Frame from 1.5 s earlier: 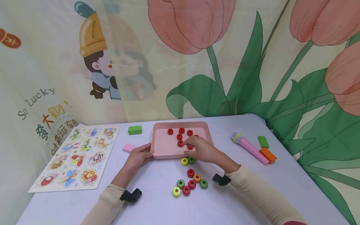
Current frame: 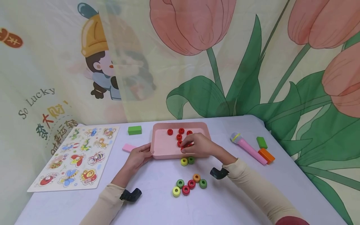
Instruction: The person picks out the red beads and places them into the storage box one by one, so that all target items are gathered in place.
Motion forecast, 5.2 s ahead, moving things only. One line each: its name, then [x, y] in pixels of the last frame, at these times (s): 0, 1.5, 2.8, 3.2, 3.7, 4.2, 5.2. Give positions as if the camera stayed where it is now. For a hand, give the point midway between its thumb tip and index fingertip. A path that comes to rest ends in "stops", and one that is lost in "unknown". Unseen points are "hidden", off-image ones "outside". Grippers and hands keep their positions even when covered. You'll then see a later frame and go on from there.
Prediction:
red bead: [184, 147] [170, 138] stops
red bead: [191, 184] [191, 184] [191, 184] [191, 184] [191, 184] [190, 184] [177, 141]
right hand: [180, 151] [166, 138] [171, 136] [178, 155] [184, 182] [186, 190] [174, 142]

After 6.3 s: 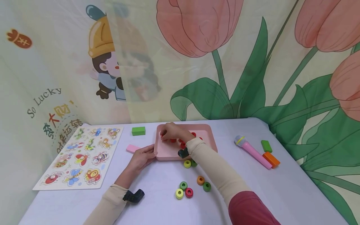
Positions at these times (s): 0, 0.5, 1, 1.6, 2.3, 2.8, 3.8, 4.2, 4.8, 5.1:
red bead: [189, 193] [189, 193] [189, 193] [189, 193] [189, 193] [190, 184] [176, 144] [170, 143] stops
right hand: [160, 139] [159, 139] [164, 132] [181, 159] [186, 198] [188, 186] [174, 145] [168, 144] stops

